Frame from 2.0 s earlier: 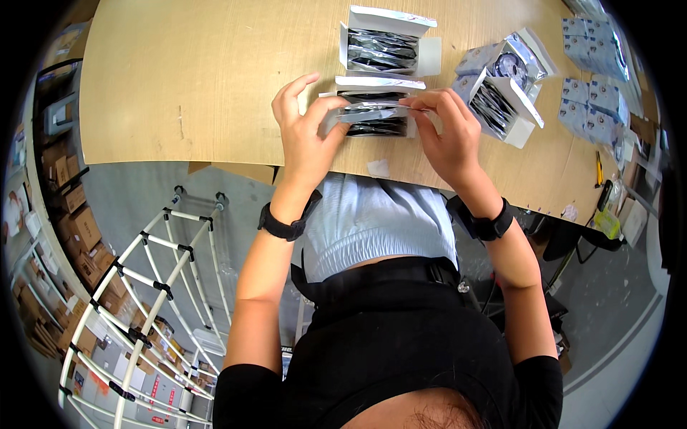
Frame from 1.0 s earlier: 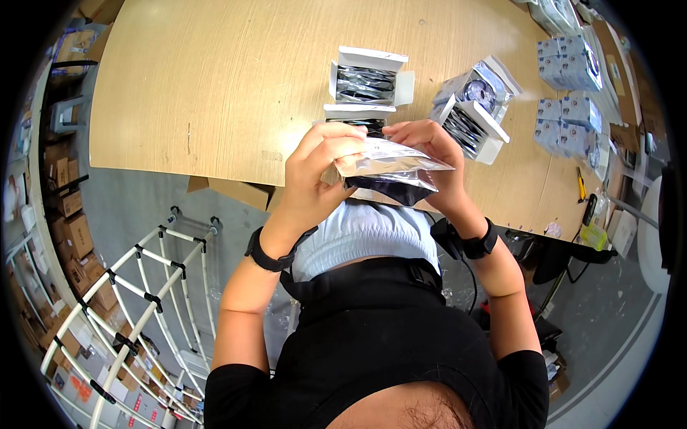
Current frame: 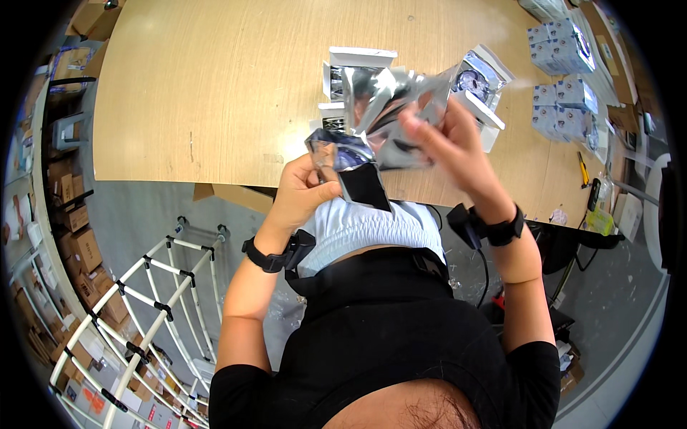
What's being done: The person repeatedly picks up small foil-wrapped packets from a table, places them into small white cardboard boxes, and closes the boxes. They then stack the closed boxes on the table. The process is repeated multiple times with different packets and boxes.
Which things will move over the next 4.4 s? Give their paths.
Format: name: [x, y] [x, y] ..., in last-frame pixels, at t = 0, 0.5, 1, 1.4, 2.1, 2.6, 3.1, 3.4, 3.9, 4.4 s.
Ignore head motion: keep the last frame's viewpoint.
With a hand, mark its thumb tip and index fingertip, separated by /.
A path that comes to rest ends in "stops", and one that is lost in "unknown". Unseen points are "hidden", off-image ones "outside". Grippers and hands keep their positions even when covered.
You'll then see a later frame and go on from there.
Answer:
small white and blue cardboard box: [335, 120] [335, 120] [335, 120] [335, 120] [335, 120] [335, 120] [345, 128] stops
small bunch of foil badge packets: [365, 150] [369, 213] [354, 213] [347, 199] [362, 161] [372, 183] [349, 144] [349, 144] [340, 136] [342, 136]
left hand: [337, 188]/[337, 168] [354, 213]/[364, 201] [341, 197]/[342, 199] [330, 214]/[334, 202] [350, 192]/[351, 171] [357, 219]/[364, 189] [323, 153]/[326, 134] [320, 150]/[328, 134] [327, 155]/[326, 130] [327, 155]/[322, 124]
right hand: [403, 124]/[402, 105] [395, 186]/[362, 110] [399, 199]/[396, 183] [417, 165]/[407, 156] [368, 213]/[373, 111] [382, 202]/[369, 162] [368, 156]/[354, 132] [375, 156]/[351, 136] [363, 135]/[340, 124] [364, 139]/[357, 130]

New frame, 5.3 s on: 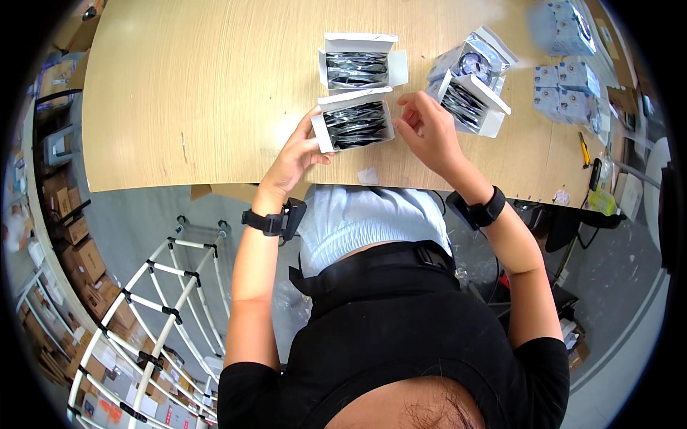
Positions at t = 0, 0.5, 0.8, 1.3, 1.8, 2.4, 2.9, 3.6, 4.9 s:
small white and blue cardboard box: [355, 123] [356, 123] [355, 125] [353, 123] [352, 119] [359, 126] [353, 125] [379, 119] [371, 120]
small white and blue cardboard box: [467, 104] [467, 104] [467, 104] [467, 104] [467, 104] [467, 104] [467, 104] [467, 104] [445, 118]
foil packet with purple round badge: [474, 65] [474, 65] [474, 65] [474, 65] [474, 65] [474, 65] [474, 65] [474, 65] [497, 136]
left hand: [321, 145]/[320, 107] [337, 140]/[343, 105] [344, 157]/[349, 118] [345, 156]/[354, 122] [337, 149]/[357, 122] [340, 165]/[365, 139] [331, 151]/[360, 139] [374, 143]/[393, 123] [424, 116]/[425, 72]
right hand: [398, 123]/[402, 102] [381, 143]/[374, 121] [380, 143]/[373, 127] [385, 137]/[374, 127] [387, 137]/[372, 127] [394, 141]/[380, 133] [381, 155]/[381, 148] [505, 77]/[511, 67] [496, 143]/[503, 122]

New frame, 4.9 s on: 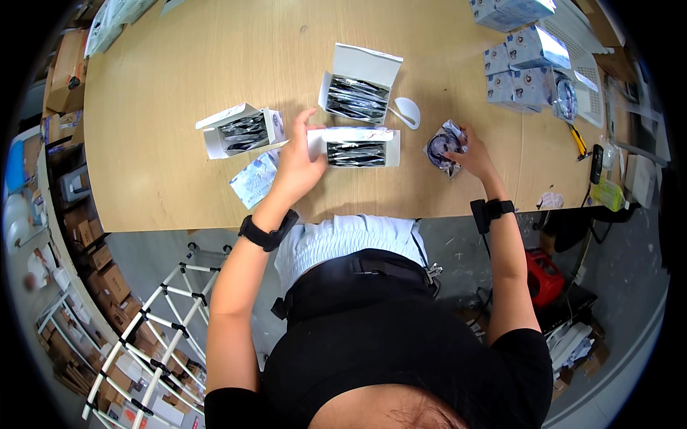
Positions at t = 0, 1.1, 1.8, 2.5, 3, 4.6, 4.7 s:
small white and blue cardboard box: [355, 149] [355, 161] [354, 165] [358, 162] [360, 165] [355, 181] [356, 181]
left hand: [324, 156]/[314, 111] [328, 142]/[326, 140] [321, 168]/[331, 148] [338, 164]/[336, 136] [335, 161]/[339, 142] [329, 184]/[345, 160] [328, 189]/[345, 164]
right hand: [448, 155]/[457, 129] [390, 187]/[383, 177] [392, 186]/[376, 160] [379, 161]/[377, 132] [378, 154]/[373, 137] [383, 190]/[369, 172] [381, 192]/[367, 173]

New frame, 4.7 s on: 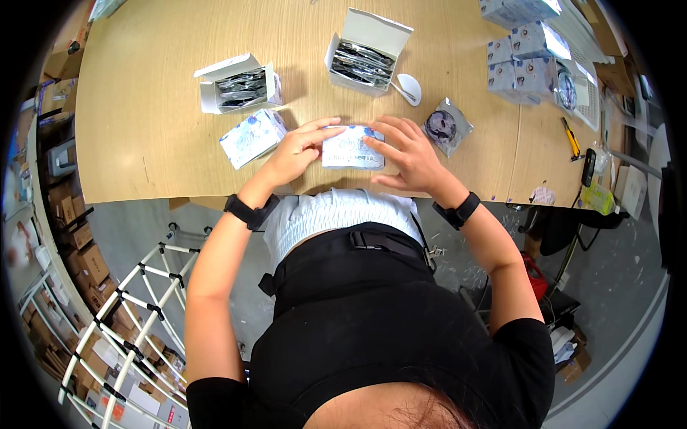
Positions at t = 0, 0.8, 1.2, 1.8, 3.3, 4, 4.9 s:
small white and blue cardboard box: [362, 62] [362, 62] [362, 62] [362, 62] [355, 92] [355, 93] [363, 90]
left hand: [323, 155]/[343, 130] [339, 172]/[363, 138] [337, 172]/[363, 138] [341, 166]/[362, 138] [331, 108]/[342, 88] [342, 100]/[314, 69] [347, 118]/[371, 91]
right hand: [379, 162]/[367, 138] [379, 166]/[363, 147] [381, 164]/[363, 147] [384, 162]/[360, 153] [401, 102]/[387, 91] [379, 89]/[378, 52] [392, 104]/[389, 90]

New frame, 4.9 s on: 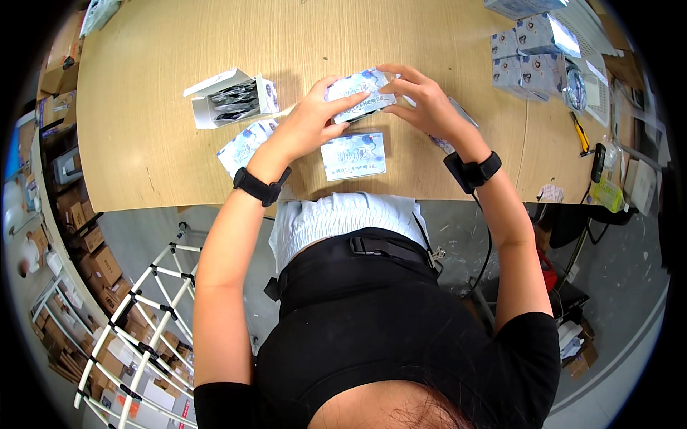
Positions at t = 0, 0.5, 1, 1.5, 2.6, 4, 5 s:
small white and blue cardboard box: [246, 148] [246, 148] [246, 148] [252, 149] [302, 169] [306, 174] hidden
small white and blue cardboard box: [360, 94] [361, 95] [361, 95] [352, 104] [364, 126] [364, 126] hidden
left hand: [345, 125]/[368, 96] [342, 127]/[373, 103] [353, 120]/[368, 81] [242, 166]/[222, 135] [286, 191]/[276, 148] [260, 167]/[271, 142] [491, 340]/[495, 338]
right hand: [391, 107]/[386, 93] [404, 120]/[388, 107] [390, 112]/[393, 107] [375, 122]/[382, 113] [398, 142]/[409, 122] [452, 165]/[472, 160] [410, 355]/[414, 355]

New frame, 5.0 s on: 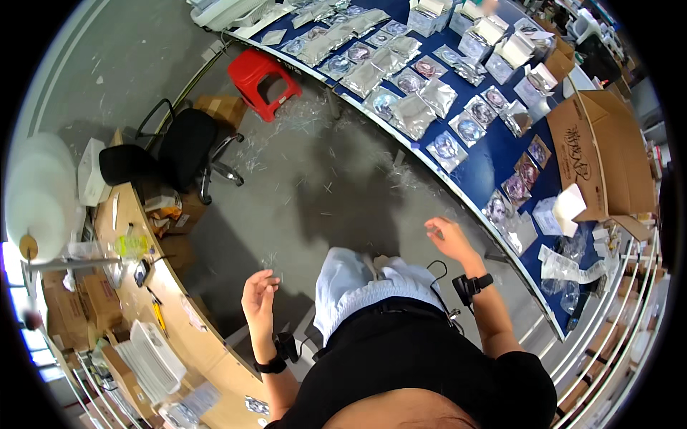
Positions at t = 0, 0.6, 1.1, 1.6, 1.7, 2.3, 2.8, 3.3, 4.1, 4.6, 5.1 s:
foil packet with purple round badge: [361, 51] [361, 51] [361, 51] [361, 51] [361, 51] [354, 59] [356, 68] [356, 68] [316, 39] [337, 83] [407, 210]
stack of silver foil packets: [391, 60] [391, 60] [391, 60] [391, 60] [391, 60] [374, 69] [372, 69] [390, 66] [402, 83] [355, 174] [298, 305]
left hand: [270, 287]/[266, 274] [250, 105]/[255, 97] [266, 66]/[271, 62] [274, 51]/[279, 48] [278, 38]/[283, 36] [344, 28]/[341, 27] [343, 34]/[344, 28] [344, 33]/[348, 25] outside [326, 50]/[353, 52] [384, 236]/[406, 247]
right hand: [428, 233]/[426, 224] [376, 136]/[376, 130] [373, 104]/[374, 99] [370, 83]/[372, 79] [371, 58]/[374, 59] [363, 37]/[386, 48] [359, 33]/[382, 46] [374, 25]/[390, 41] [382, 30]/[388, 42] [341, 132]/[368, 161] [273, 330]/[284, 339]

